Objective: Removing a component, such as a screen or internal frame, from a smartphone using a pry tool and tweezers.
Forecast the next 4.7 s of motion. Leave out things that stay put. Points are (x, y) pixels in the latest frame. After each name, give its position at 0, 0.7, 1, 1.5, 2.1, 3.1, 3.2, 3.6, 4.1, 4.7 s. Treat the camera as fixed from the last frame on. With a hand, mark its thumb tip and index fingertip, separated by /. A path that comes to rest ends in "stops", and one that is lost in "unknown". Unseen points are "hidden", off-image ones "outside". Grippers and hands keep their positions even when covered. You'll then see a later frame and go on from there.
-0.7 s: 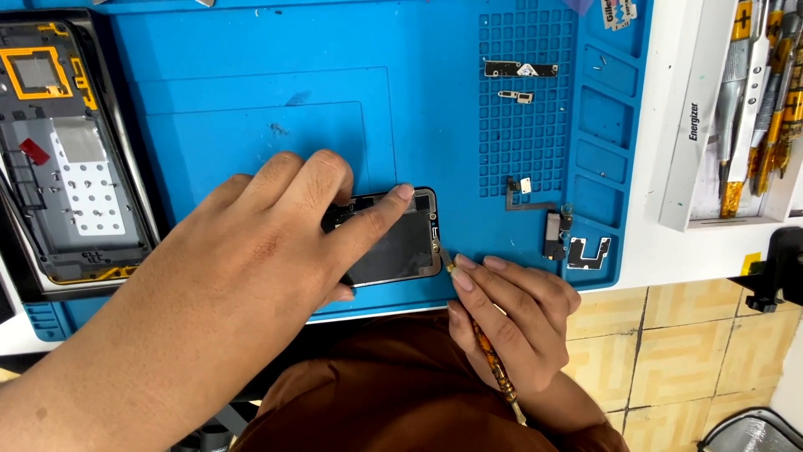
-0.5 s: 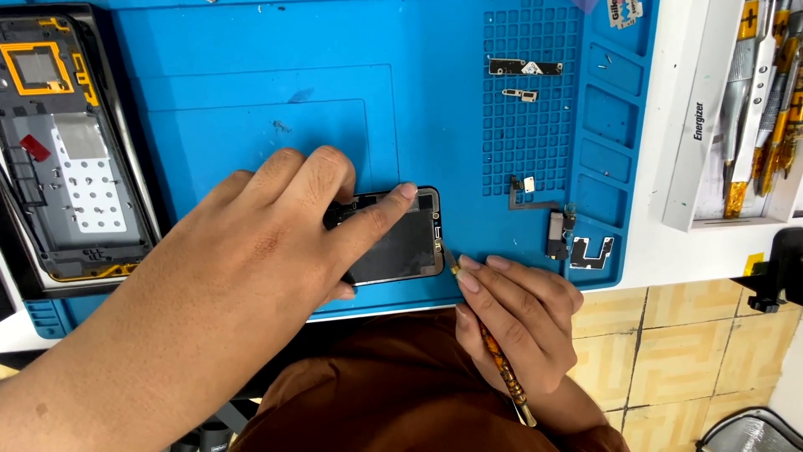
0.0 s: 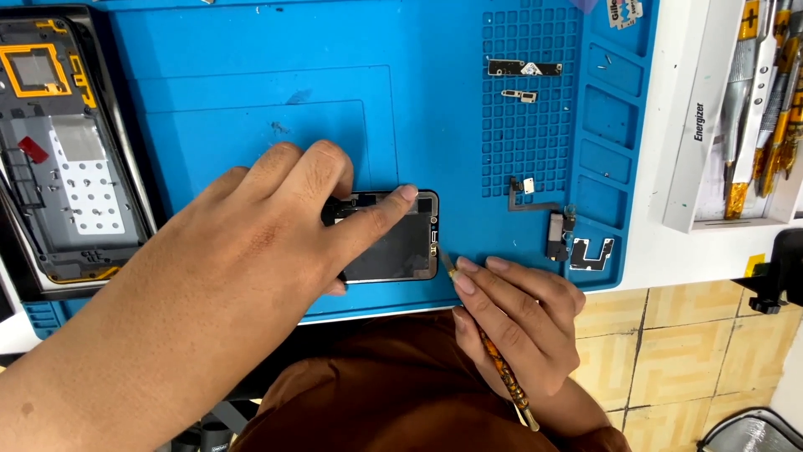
black phone screen panel: (348, 239) (349, 235) (349, 236) (350, 250) (363, 253) (357, 256) (357, 256) (356, 260) (353, 262) (347, 275)
pry blade with orange taped handle: (488, 345) (482, 336) (482, 335) (498, 353) (507, 357) (506, 359) (506, 361) (504, 361) (503, 361) (520, 391)
left hand: (323, 271)/(405, 192) (319, 269)/(407, 187) (321, 274)/(405, 185) (425, 239)/(437, 236) (462, 236)/(458, 251) (461, 244)/(458, 253) (463, 247)/(456, 255) (468, 257)/(451, 260) (467, 254)/(452, 265) outside
right hand: (459, 306)/(457, 281) (441, 311)/(457, 282) (436, 319)/(459, 282) (442, 338)/(469, 287) (447, 341)/(475, 289) (452, 346)/(476, 291) (452, 346)/(475, 293) (450, 342)/(475, 294) (452, 342)/(474, 295) (460, 374)/(485, 326)

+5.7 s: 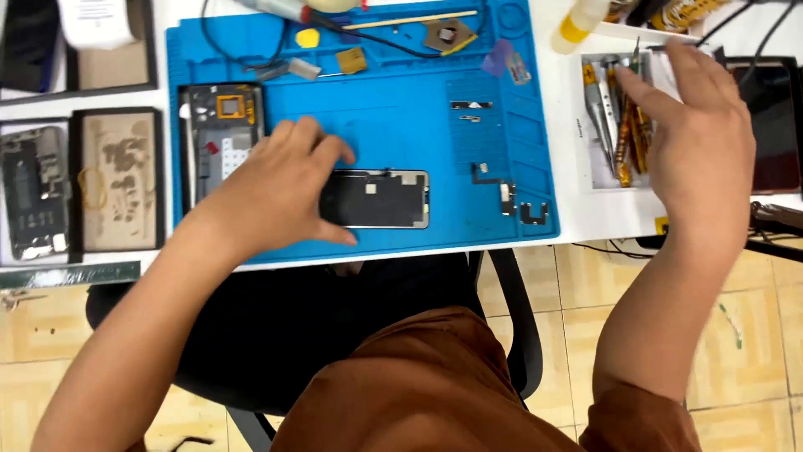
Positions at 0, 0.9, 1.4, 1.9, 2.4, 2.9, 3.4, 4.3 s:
black phone screen panel: (364, 198) (366, 220) outside outside outside outside hidden outside
left hand: (352, 243)/(345, 157) (354, 226)/(316, 200) outside outside outside outside outside outside
right hand: (676, 107)/(632, 72) outside outside outside outside outside unknown

